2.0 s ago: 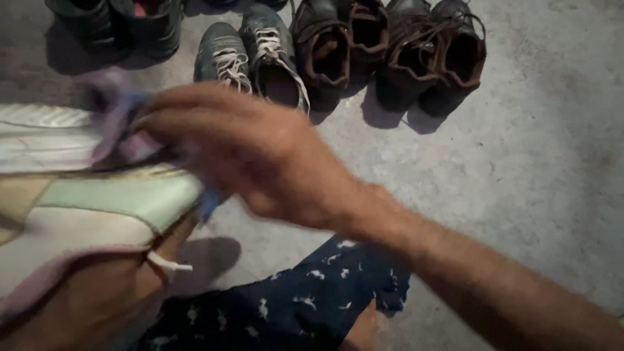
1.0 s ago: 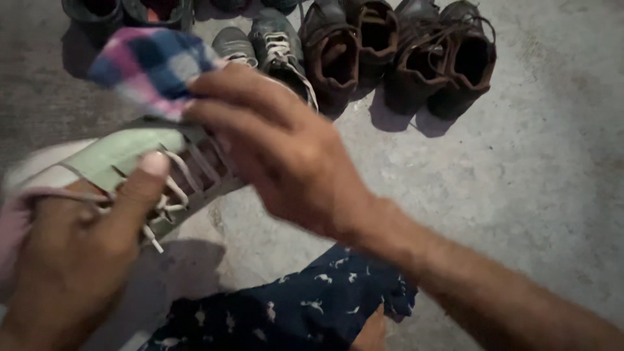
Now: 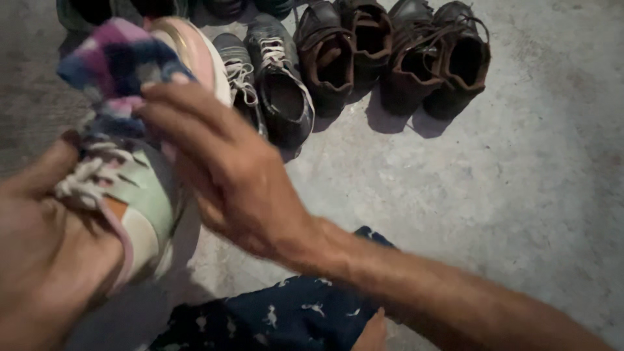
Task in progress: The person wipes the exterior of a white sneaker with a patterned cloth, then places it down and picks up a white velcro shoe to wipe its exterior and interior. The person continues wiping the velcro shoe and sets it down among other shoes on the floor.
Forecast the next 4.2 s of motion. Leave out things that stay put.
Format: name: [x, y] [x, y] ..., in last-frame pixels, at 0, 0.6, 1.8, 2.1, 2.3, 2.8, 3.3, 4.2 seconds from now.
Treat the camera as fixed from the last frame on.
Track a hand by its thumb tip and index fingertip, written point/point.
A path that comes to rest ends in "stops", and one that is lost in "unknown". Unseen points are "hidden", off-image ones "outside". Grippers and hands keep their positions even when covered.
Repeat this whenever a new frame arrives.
white sneaker with mint and pink panels: [146, 156] [151, 156] [134, 134] [161, 163] [150, 145] [172, 169] [179, 173] [101, 102]
blue and pink plaid cloth: [125, 78] [111, 55] [112, 149] [113, 82] [112, 137] [138, 94] [125, 107] [57, 143]
left hand: [68, 126]/[135, 116] [73, 122]/[123, 103] [78, 107]/[145, 108] [106, 127]/[159, 129] [96, 128]/[161, 125] [116, 144]/[159, 147] [110, 149]/[166, 152] [11, 124]/[80, 105]
right hand: [172, 141]/[147, 97] [143, 119]/[131, 65] [148, 182]/[136, 128] [179, 131]/[165, 100] [165, 174]/[155, 143] [167, 115]/[146, 75] [169, 146]/[154, 112] [119, 168]/[9, 122]

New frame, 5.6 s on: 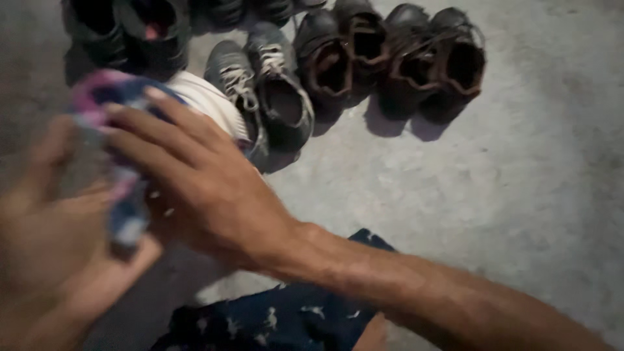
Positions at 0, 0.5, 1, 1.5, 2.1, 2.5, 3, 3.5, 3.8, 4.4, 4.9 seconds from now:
white sneaker with mint and pink panels: [175, 146] [179, 163] [215, 202] [171, 226] [158, 231] [170, 227] [160, 222] [164, 223] [163, 221] [146, 229] [156, 227]
blue and pink plaid cloth: [122, 137] [138, 162] [156, 138] [180, 169] [131, 165] [189, 157] [153, 178] [178, 183] [203, 186] [188, 194] [182, 185]
left hand: [60, 119]/[151, 119] [104, 132]/[152, 148] [132, 117]/[188, 129] [136, 146]/[149, 172] [124, 126]/[132, 166] [100, 154]/[115, 199] [170, 221]/[151, 214] [191, 235]/[182, 191] [193, 236]/[187, 187] [171, 239]/[176, 187] [160, 242]/[143, 210]
right hand: [158, 201]/[124, 137] [154, 187]/[118, 148] [187, 140]/[198, 141] [191, 169]/[184, 162] [164, 169]/[152, 148] [223, 168]/[205, 142] [184, 182]/[161, 150] [207, 197]/[190, 177] [237, 209]/[207, 185] [220, 194]/[200, 180] [220, 202]/[198, 188]

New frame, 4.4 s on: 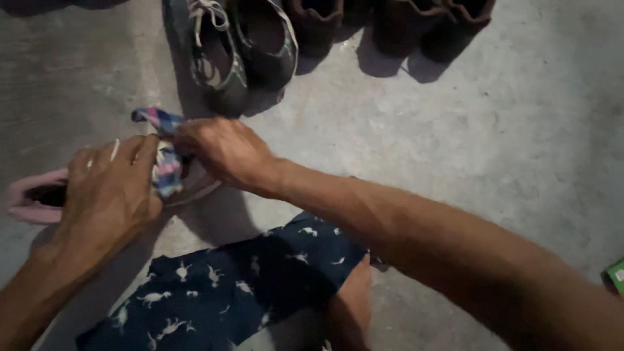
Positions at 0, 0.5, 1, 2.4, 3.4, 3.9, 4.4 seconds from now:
white sneaker with mint and pink panels: [122, 185] [130, 182] [134, 181] [94, 180] [111, 121] [115, 118] [103, 103]
blue and pink plaid cloth: [166, 146] [158, 136] [123, 145] [179, 114] outside outside outside
left hand: [151, 197]/[152, 140] [135, 198]/[112, 163] [151, 197]/[116, 198] [181, 212]/[149, 195] [46, 128]/[93, 107] [29, 119]/[84, 116] [32, 96]/[88, 88]
right hand: [202, 148]/[179, 132] [202, 157]/[176, 140] [166, 150]/[140, 138] [209, 130]/[186, 114] [134, 52]/outside [133, 33]/outside [155, 12]/outside

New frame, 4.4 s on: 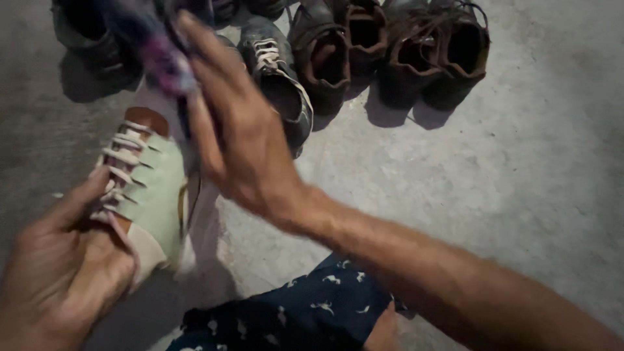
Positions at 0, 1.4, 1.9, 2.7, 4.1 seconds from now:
white sneaker with mint and pink panels: [151, 166] [184, 158] [183, 151] [192, 157] [129, 145]
blue and pink plaid cloth: [156, 44] [146, 46] [153, 48] [145, 49] [61, 67]
left hand: [102, 167]/[139, 154] [110, 136]/[148, 129] [131, 136]/[154, 130] [147, 162]/[167, 161] [117, 145]/[134, 131]
right hand: [197, 99]/[193, 62] [190, 94]/[159, 53] [203, 86]/[172, 40] [219, 94]/[197, 48] [82, 114]/[52, 22]

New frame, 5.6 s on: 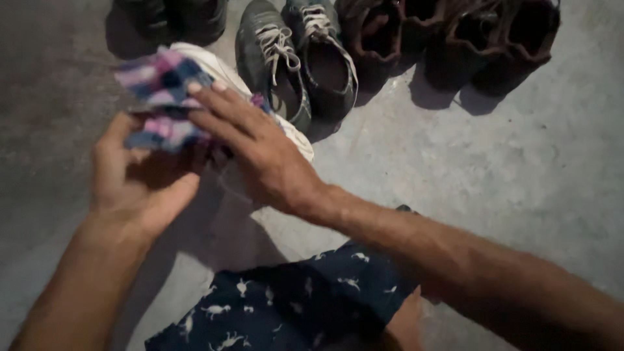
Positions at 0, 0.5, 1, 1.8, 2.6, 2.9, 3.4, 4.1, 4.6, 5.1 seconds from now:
white sneaker with mint and pink panels: [219, 122] [220, 119] [221, 124] [181, 138] [216, 126] [212, 113] [219, 159] [216, 176] [222, 177] [216, 176]
blue and pink plaid cloth: [168, 99] [247, 110] [254, 116] [214, 89] [208, 51] [208, 27] [223, 72] [214, 83] [239, 75] [245, 77]
left hand: [140, 119]/[171, 112] [234, 146]/[223, 135] [254, 157]/[233, 159] [162, 126]/[175, 118] [136, 106]/[171, 111] [117, 105]/[162, 109] [156, 161]/[181, 160] [246, 197]/[205, 136] [247, 194]/[225, 135] [245, 197]/[221, 127]
right hand: [211, 152]/[182, 108] [269, 163]/[247, 117] [278, 149]/[257, 110] [256, 120]/[233, 88] [215, 124]/[183, 81] [220, 129]/[204, 86] [239, 147]/[223, 116] [239, 132]/[222, 109] [242, 105]/[233, 85] [250, 110]/[244, 88]

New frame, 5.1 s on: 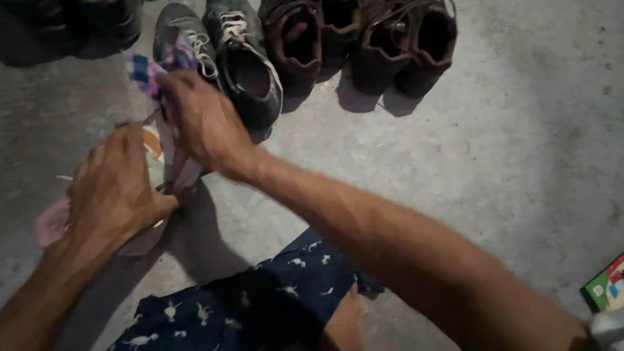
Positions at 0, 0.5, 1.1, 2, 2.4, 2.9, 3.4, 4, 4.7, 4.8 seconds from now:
white sneaker with mint and pink panels: [137, 180] [124, 183] [132, 181] [116, 190] [57, 152] [52, 52] [209, 18] outside outside outside
blue and pink plaid cloth: [161, 70] [147, 79] [115, 114] [110, 106] [67, 59] [172, 47] [214, 51] [268, 57] hidden hidden
left hand: [175, 201]/[138, 125] [160, 199]/[129, 144] [121, 221]/[92, 167] [99, 197]/[82, 157] [73, 166]/[55, 129] [81, 91]/[73, 55] [164, 4]/outside outside outside outside
right hand: [171, 106]/[162, 82] [183, 140]/[151, 94] [177, 177]/[137, 144] [168, 165]/[119, 127] [123, 119]/[74, 96] [123, 95]/[143, 90] [213, 49]/[222, 2] [297, 46]/[306, 22] outside outside

